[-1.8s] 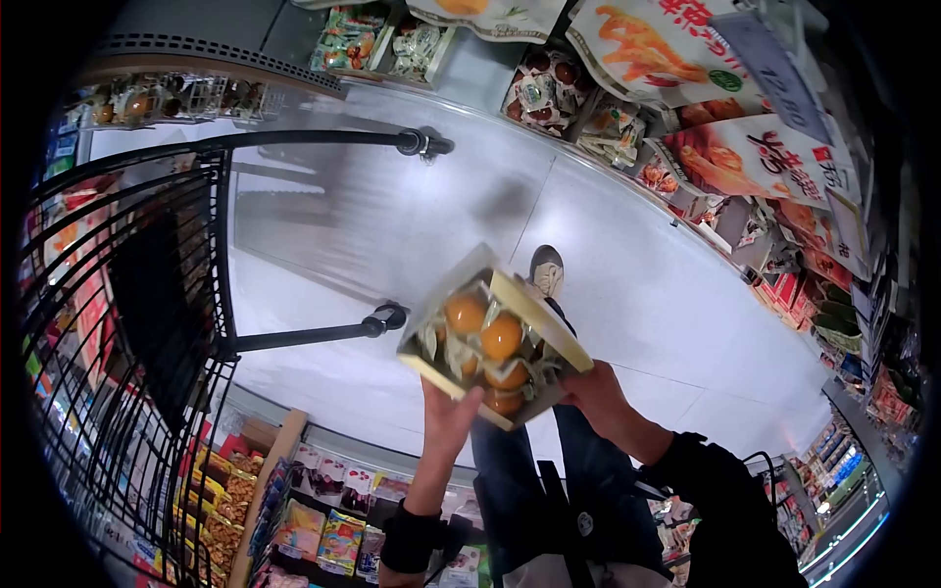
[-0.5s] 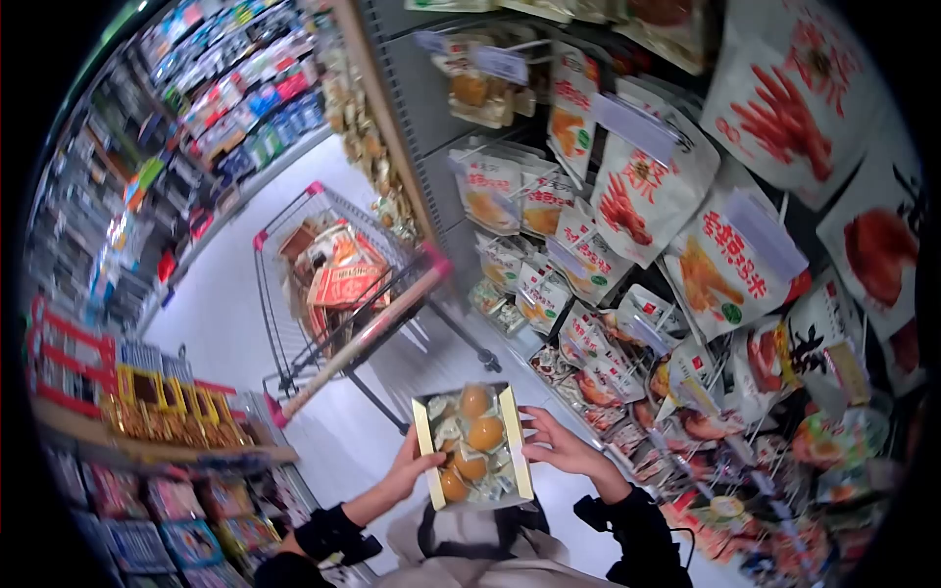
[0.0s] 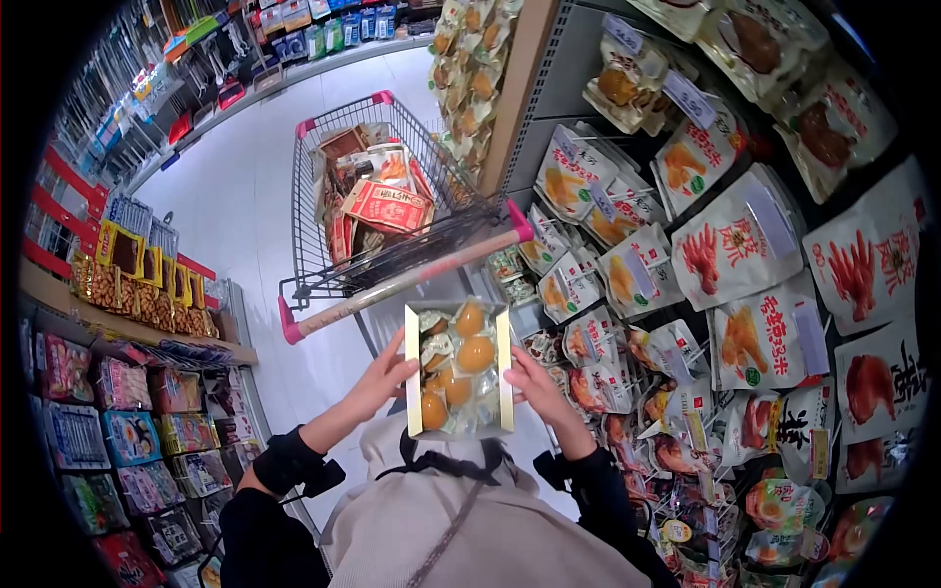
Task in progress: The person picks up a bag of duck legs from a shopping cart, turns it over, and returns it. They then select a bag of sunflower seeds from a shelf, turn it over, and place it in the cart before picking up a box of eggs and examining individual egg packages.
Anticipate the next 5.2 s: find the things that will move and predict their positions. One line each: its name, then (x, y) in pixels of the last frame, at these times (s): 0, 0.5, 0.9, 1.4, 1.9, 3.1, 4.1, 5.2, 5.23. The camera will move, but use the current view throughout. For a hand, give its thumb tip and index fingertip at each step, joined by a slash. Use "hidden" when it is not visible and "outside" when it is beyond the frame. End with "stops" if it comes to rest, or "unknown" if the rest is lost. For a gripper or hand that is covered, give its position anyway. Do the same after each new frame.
open yellow cardboard box of egg packets: (457, 369) (378, 231) (382, 223) (386, 230) (387, 229) (333, 185) stops
vacuum-packed brown egg: (475, 354) (475, 354) (475, 354) (475, 354) (475, 354) (501, 241) (475, 279) (488, 282) (500, 278)
left hand: (416, 362)/(402, 325) (346, 231)/(352, 216) (353, 221)/(360, 217) (355, 230)/(359, 228) (359, 225)/(363, 222) (346, 216)/(357, 179) (346, 193)/(358, 203) (356, 228)/(357, 181) (355, 227)/(356, 184)
right hand: (504, 373)/(501, 343) (420, 227)/(424, 217) (418, 213)/(418, 215) (423, 223)/(423, 219) (422, 231)/(428, 223) (397, 206)/(397, 168) (395, 212)/(396, 196) (409, 189)/(402, 200) (405, 187)/(397, 200)

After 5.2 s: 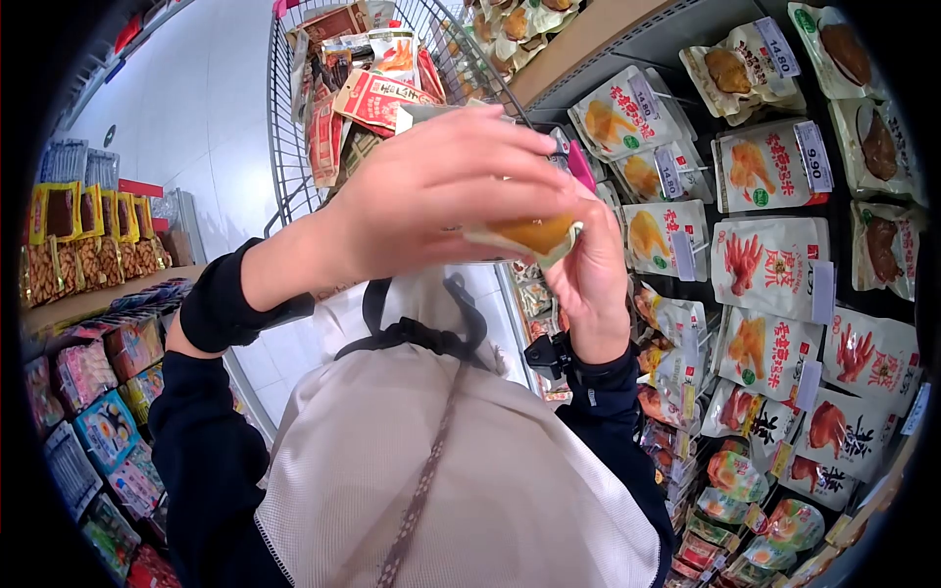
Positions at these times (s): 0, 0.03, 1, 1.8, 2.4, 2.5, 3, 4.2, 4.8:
open yellow cardboard box of egg packets: (426, 116) (426, 116) (426, 116) (426, 116) (426, 116) (460, 196) stops
vacuum-packed brown egg: (532, 231) (548, 230) (526, 213) (536, 235) (433, 124) (437, 126) (491, 153) (497, 167) (497, 167)
left hand: (503, 251)/(554, 191) (502, 250)/(553, 199) (481, 209)/(470, 193) (490, 227)/(487, 205) (416, 141)/(418, 107) (419, 144)/(421, 109) (458, 163)/(488, 149) (459, 102)/(452, 80) (470, 106)/(465, 101)
right hand: (579, 186)/(560, 196) (578, 185)/(555, 197) (572, 211)/(586, 199) (588, 218)/(606, 207) (499, 217)/(530, 182) (495, 218)/(528, 191) (520, 214)/(526, 205) stops

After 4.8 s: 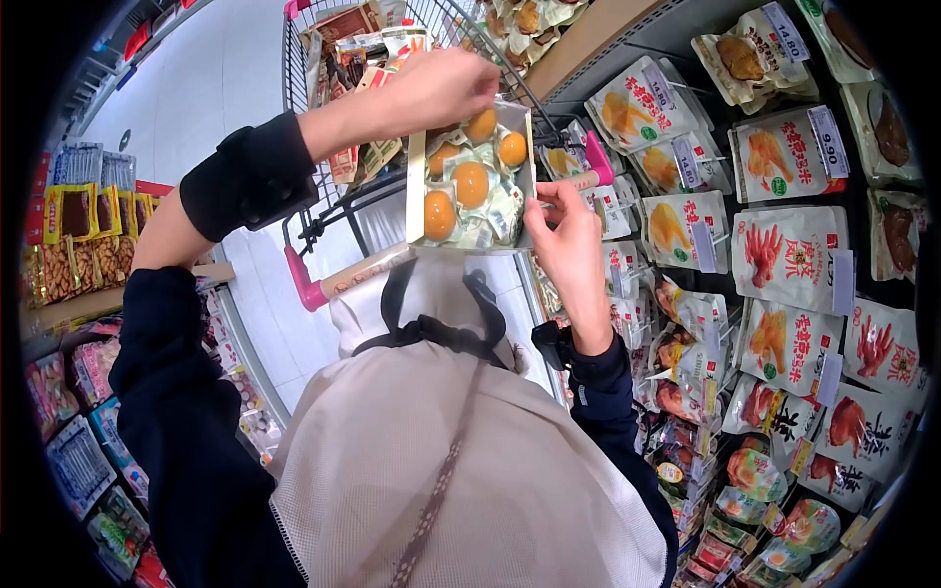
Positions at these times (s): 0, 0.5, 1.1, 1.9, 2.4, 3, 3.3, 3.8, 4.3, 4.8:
open yellow cardboard box of egg packets: (472, 176) (483, 220) stops
vacuum-packed brown egg: (481, 123) (539, 102) (587, 172) (567, 192) (559, 176) (560, 171) (561, 183) (550, 194) (546, 186) (539, 175)
left hand: (484, 95)/(479, 90) (511, 62)/(499, 66) (536, 107)/(535, 118) (537, 156)/(568, 129) (506, 186)/(572, 156) (524, 196)/(528, 142) (520, 192)/(522, 146) (516, 192)/(515, 154) (510, 170)/(516, 150) (507, 170)/(512, 144)
right hand: (533, 203)/(541, 192) (539, 177)/(555, 148) (615, 200)/(620, 198) (615, 201)/(620, 201) (602, 188)/(591, 179) (590, 200)/(606, 190) (600, 192)/(615, 185) (590, 189)/(603, 186) (587, 180)/(598, 181) (572, 174)/(581, 169)

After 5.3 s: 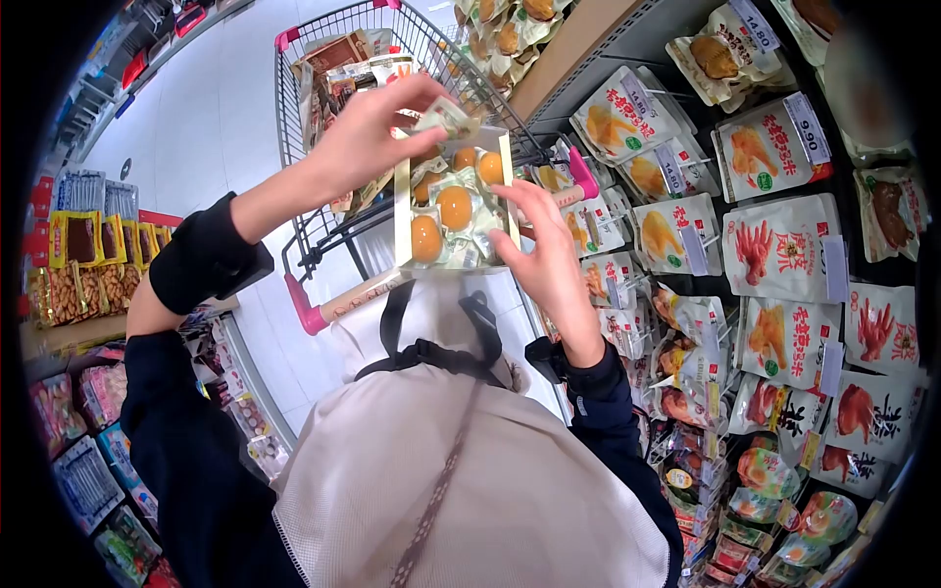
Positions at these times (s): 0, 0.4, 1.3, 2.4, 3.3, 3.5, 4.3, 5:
vacuum-packed brown egg: (445, 123) (447, 133) (450, 152) stops
vacuum-packed brown egg: (426, 187) (424, 188) (418, 191) (508, 209) (504, 211) (506, 218) (506, 230) (514, 227)
left hand: (440, 132)/(447, 101) (445, 174)/(457, 161) (430, 205)/(426, 196) (455, 178)/(465, 155) (451, 212)/(459, 190) (456, 205)/(460, 183) (464, 206)/(464, 187) (470, 203)/(457, 190)
right hand: (501, 231)/(506, 198) (510, 230)/(504, 208) (507, 229)/(503, 211) (565, 217)/(531, 210) (553, 206)/(527, 189) (560, 270)/(559, 215) (555, 225)/(575, 210) (563, 218)/(579, 209)

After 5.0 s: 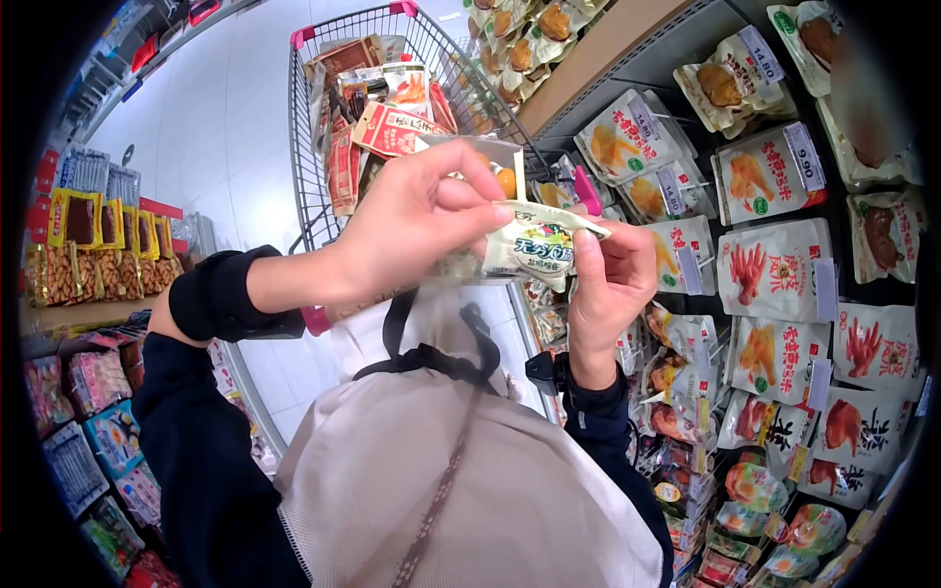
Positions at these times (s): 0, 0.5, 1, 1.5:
left hand: (501, 215)/(488, 203) (502, 216)/(486, 200) (488, 205)/(472, 192) (494, 215)/(481, 199)
right hand: (582, 235)/(598, 227) (580, 223)/(595, 215) (566, 221)/(579, 211) (568, 229)/(580, 219)

